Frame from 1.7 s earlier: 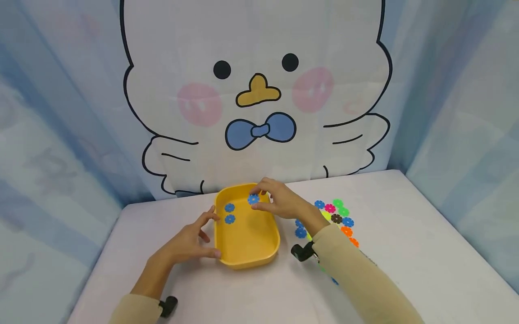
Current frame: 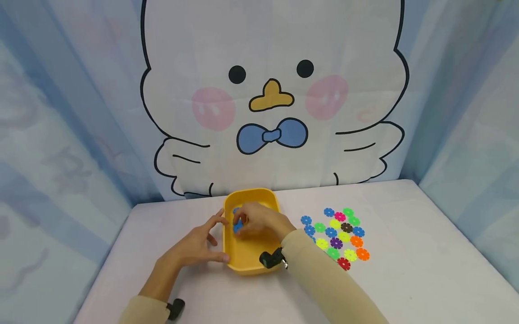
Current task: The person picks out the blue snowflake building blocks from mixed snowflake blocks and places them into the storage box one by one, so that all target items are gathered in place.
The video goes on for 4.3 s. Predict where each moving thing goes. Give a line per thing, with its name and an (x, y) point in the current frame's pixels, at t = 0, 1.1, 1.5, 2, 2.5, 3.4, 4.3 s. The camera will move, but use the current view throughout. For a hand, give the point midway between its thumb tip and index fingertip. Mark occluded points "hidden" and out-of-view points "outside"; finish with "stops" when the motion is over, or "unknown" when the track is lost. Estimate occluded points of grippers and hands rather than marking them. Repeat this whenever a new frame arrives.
right hand: (237, 229) (239, 228) (244, 224) (269, 224) (286, 230) (328, 222) (356, 215)

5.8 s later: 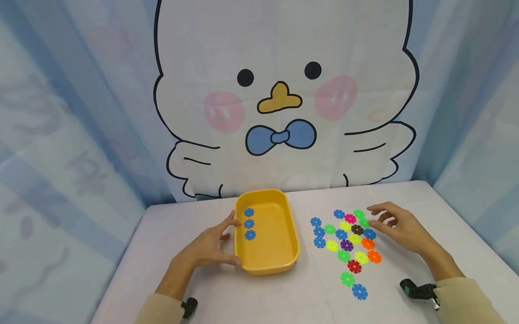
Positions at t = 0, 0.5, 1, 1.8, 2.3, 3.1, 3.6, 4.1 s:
right hand: (369, 216) (365, 226) (365, 230) (369, 233) (368, 235) stops

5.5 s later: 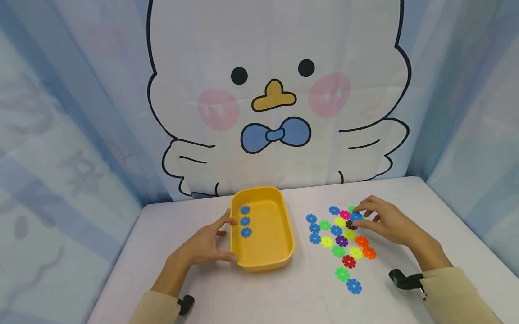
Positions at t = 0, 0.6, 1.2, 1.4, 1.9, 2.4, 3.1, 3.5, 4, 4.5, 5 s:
blue snowflake block: (356, 217) (333, 209) (306, 210) (298, 210) (285, 214) (267, 214) (255, 212) (249, 212) (246, 214) (245, 230) (245, 238)
right hand: (354, 219) (331, 210) (305, 213) (296, 213) (283, 216) (266, 216) (255, 213) (247, 215) (245, 216) (244, 233) (244, 240)

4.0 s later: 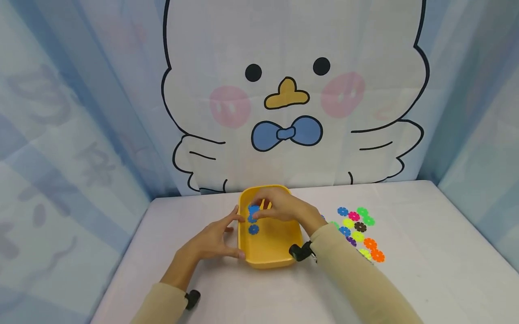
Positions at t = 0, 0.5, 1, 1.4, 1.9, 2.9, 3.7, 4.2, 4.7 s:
blue snowflake block: (255, 212) (253, 228) (253, 235) (254, 237) stops
right hand: (253, 213) (252, 231) (252, 237) (253, 238) (253, 229) (293, 214) (328, 220) (342, 226) (340, 230)

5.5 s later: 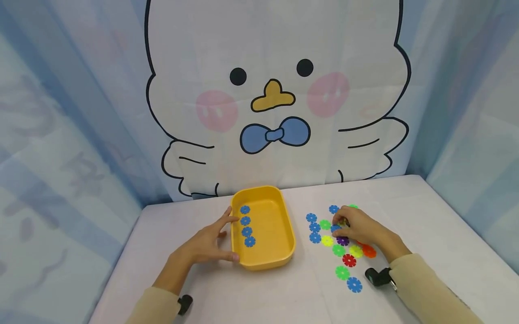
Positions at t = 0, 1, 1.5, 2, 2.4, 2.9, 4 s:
blue snowflake block: (336, 229) (338, 231) (336, 229) (324, 223) (318, 216) (304, 208) (265, 217)
right hand: (332, 228) (331, 234) (331, 231) (321, 225) (314, 218) (302, 212) (263, 220)

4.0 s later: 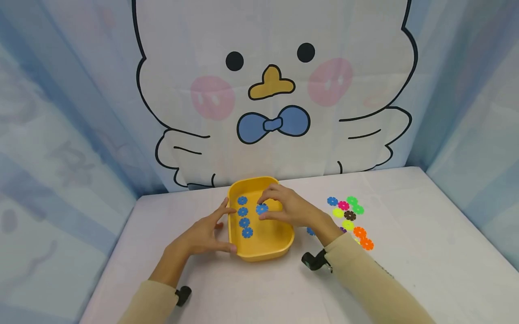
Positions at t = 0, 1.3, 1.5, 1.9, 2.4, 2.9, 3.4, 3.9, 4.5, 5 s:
blue snowflake block: (262, 209) (246, 238) (245, 240) (246, 245) stops
right hand: (260, 211) (244, 240) (244, 243) (244, 247) (245, 244) (259, 240) (276, 234) (299, 235) (319, 243) (333, 257)

